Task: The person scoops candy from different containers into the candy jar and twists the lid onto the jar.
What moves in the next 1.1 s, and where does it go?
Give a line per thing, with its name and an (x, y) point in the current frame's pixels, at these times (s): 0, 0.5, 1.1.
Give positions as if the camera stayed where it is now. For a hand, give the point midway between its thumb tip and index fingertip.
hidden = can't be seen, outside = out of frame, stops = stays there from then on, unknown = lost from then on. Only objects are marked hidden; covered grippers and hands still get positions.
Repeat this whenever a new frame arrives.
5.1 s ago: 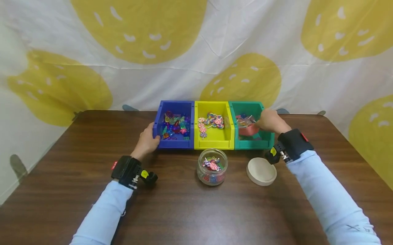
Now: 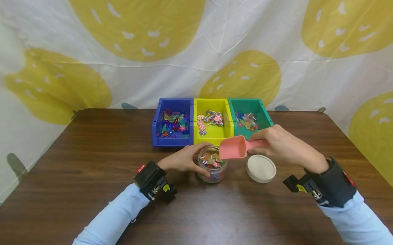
pink plastic scoop: (235, 147) (232, 146) (219, 131)
left hand: (208, 156) (199, 146) (157, 119)
right hand: (242, 148) (240, 144) (226, 128)

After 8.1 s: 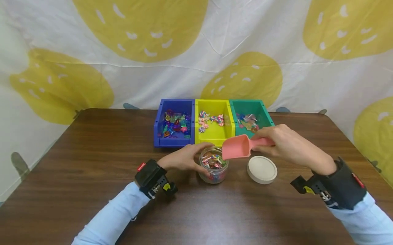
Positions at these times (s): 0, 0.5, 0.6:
pink plastic scoop: (238, 147) (225, 141) (219, 136)
left hand: (208, 156) (190, 137) (182, 130)
right hand: (247, 146) (234, 138) (228, 134)

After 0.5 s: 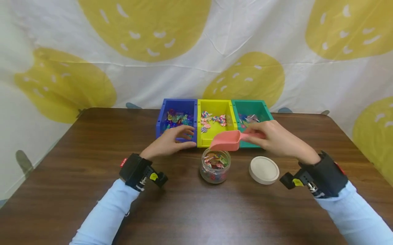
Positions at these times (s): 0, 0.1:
left hand: (192, 136) (185, 130)

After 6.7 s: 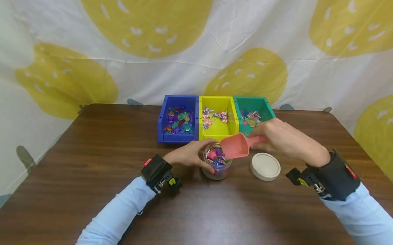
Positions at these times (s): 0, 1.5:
pink plastic scoop: (236, 146) (215, 126)
left hand: (212, 152) (163, 117)
right hand: (244, 144) (219, 124)

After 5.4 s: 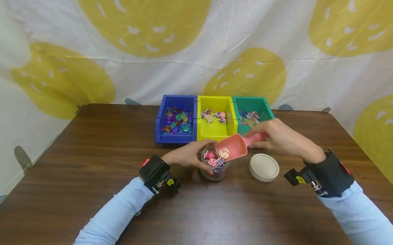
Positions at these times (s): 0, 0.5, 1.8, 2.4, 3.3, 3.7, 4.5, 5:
pink plastic scoop: (233, 147) (236, 140) (262, 124) (253, 122) (250, 120) (253, 119) (261, 114) (248, 123)
scoopful of pink and purple translucent lollipops: hidden hidden hidden hidden hidden (246, 115) (251, 108) (245, 125)
left hand: (211, 153) (211, 153) (181, 120) (160, 120) (162, 121) (161, 121) (177, 115) (199, 129)
right hand: (241, 142) (246, 134) (264, 123) (256, 125) (250, 126) (252, 125) (263, 123) (255, 130)

